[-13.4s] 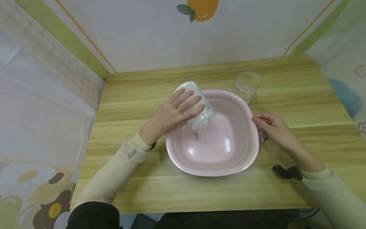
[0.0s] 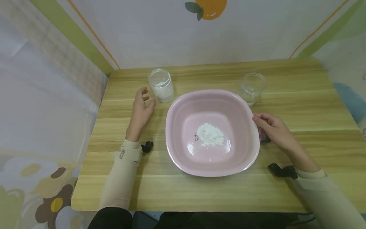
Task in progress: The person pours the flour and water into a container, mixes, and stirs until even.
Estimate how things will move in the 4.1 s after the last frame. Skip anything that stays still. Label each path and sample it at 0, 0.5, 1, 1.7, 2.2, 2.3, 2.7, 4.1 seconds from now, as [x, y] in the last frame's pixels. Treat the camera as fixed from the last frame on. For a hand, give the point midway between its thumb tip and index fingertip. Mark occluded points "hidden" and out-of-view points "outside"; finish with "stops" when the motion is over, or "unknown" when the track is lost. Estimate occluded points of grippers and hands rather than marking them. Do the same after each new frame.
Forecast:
clear plastic water jar: [252, 89] [252, 89] [252, 89] [252, 89] [252, 89] [252, 89] [251, 89] [265, 86]
left hand: [148, 93] [159, 112] [167, 119] stops
right hand: [249, 120] [250, 120] [261, 105] [259, 93] [252, 92] [251, 92] [249, 91] [261, 88]

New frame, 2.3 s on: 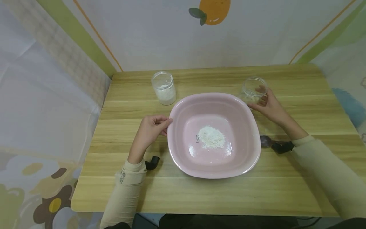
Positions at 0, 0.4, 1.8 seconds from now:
clear plastic water jar: [253, 92] [253, 92] [267, 89]
right hand: [252, 95] [250, 94] [262, 91]

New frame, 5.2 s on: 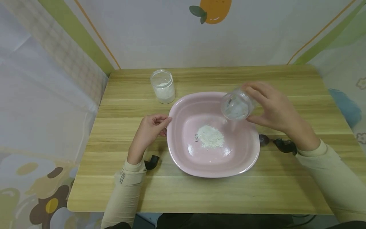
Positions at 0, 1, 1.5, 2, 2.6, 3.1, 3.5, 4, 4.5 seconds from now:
clear plastic water jar: [238, 105] [228, 110] [223, 109] [225, 105] [233, 100] [238, 102] [235, 105] [229, 107] [228, 104]
right hand: [241, 104] [229, 108] [226, 108] [227, 102] [235, 98] [240, 102] [238, 105] [231, 106] [230, 101]

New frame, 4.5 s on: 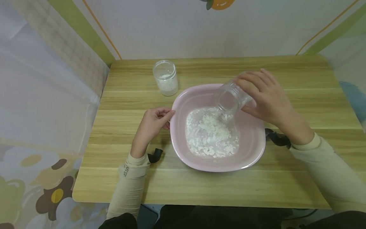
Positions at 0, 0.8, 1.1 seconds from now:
clear plastic water jar: [234, 97] [242, 90] [263, 73]
right hand: [236, 95] [245, 88] [259, 76]

